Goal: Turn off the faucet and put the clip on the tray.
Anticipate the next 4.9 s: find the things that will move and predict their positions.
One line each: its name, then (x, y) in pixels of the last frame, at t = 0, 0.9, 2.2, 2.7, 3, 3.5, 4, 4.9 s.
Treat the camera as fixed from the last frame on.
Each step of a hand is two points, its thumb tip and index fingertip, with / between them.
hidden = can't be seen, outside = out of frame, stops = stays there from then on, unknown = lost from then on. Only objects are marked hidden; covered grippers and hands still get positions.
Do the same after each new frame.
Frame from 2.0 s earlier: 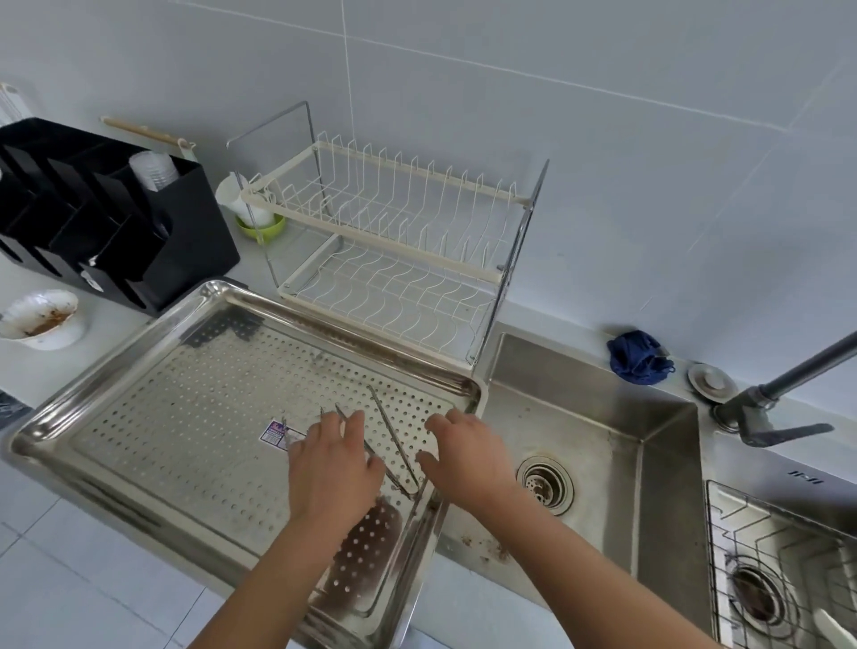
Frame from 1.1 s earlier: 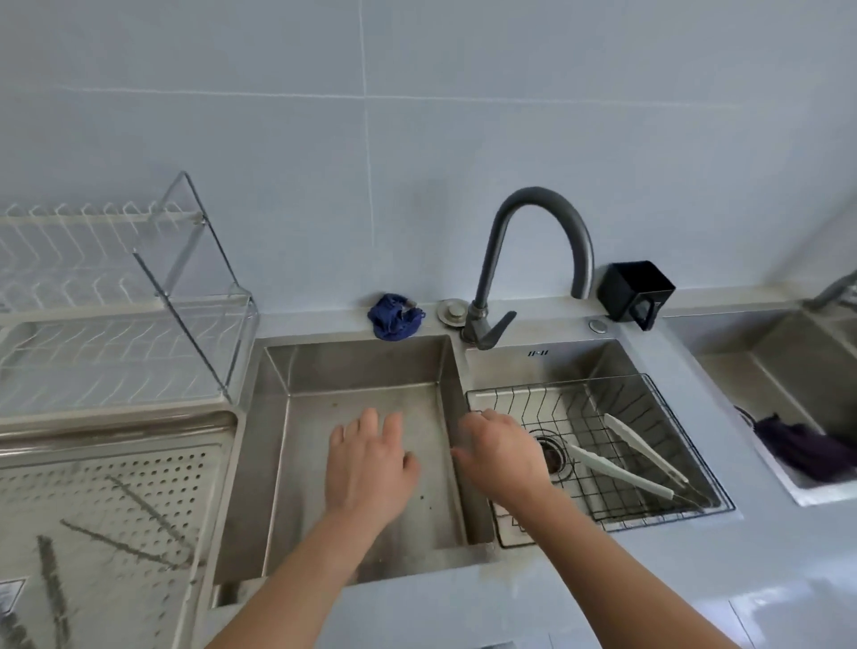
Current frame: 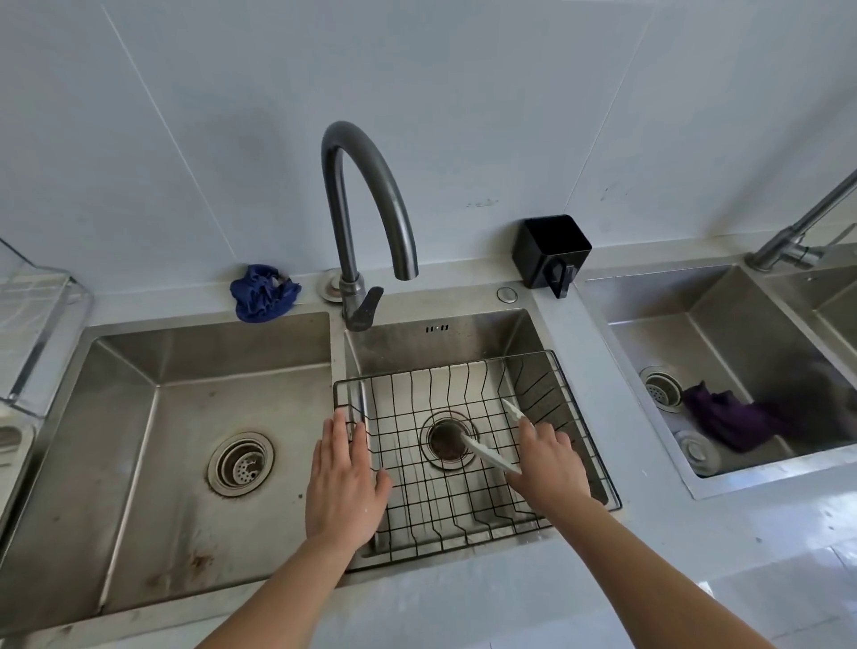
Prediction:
white-tipped tongs: (516, 451) (416, 418) outside outside outside outside outside outside
left hand: (380, 474)/(355, 430) (316, 462)/(275, 416) outside outside outside outside outside outside
right hand: (505, 470)/(525, 417) (414, 438)/(439, 369) outside outside outside outside outside outside

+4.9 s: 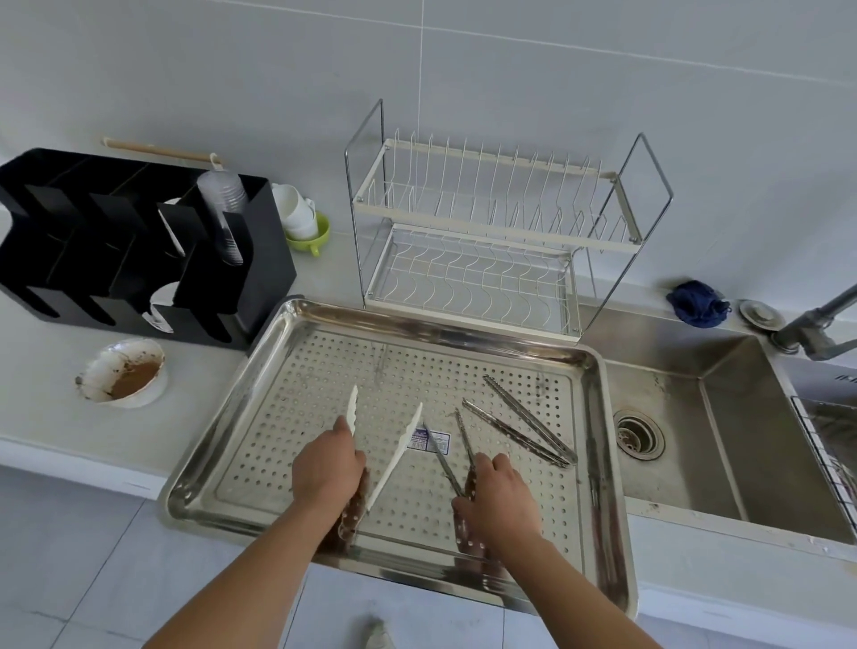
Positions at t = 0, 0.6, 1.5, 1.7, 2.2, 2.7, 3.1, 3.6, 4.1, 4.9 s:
white-tipped tongs: (375, 455) (329, 437) (336, 427) stops
thin steel tongs: (455, 463) (422, 466) (408, 451) (410, 451) (408, 454) stops
dark steel serrated tongs: (524, 427) (524, 427) (524, 427) (524, 427) (524, 427) (503, 432) (481, 458) (460, 467) stops
left hand: (353, 443)/(340, 425) (312, 418)/(301, 406) (319, 419)/(321, 412) (318, 421)/(322, 406) (321, 415)/(309, 388) (339, 435)/(311, 391) (352, 445)/(315, 390) (348, 456)/(334, 413) (417, 462)/(397, 423) (401, 459)/(394, 424)
right hand: (454, 494)/(473, 464) (404, 480)/(438, 451) (389, 459)/(427, 434) (392, 458)/(430, 437) (468, 428)/(498, 416) (498, 450)/(519, 446) (458, 463)/(495, 461) (441, 466)/(480, 461) (445, 472)/(482, 450) (441, 472)/(475, 452)

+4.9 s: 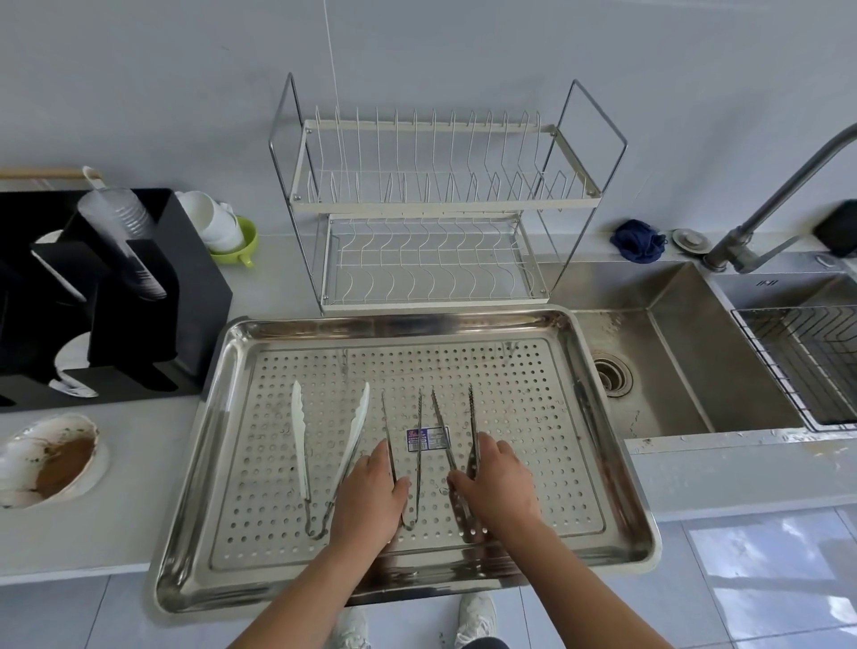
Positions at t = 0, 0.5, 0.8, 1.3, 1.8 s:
left hand: (407, 467)/(389, 432) (405, 465)/(392, 435) (400, 464)/(394, 431) (380, 463)/(384, 440) (377, 467)/(380, 442)
right hand: (450, 467)/(476, 437) (464, 454)/(483, 443) (478, 463)/(484, 445) (479, 469)/(483, 453) (482, 460)/(487, 462)

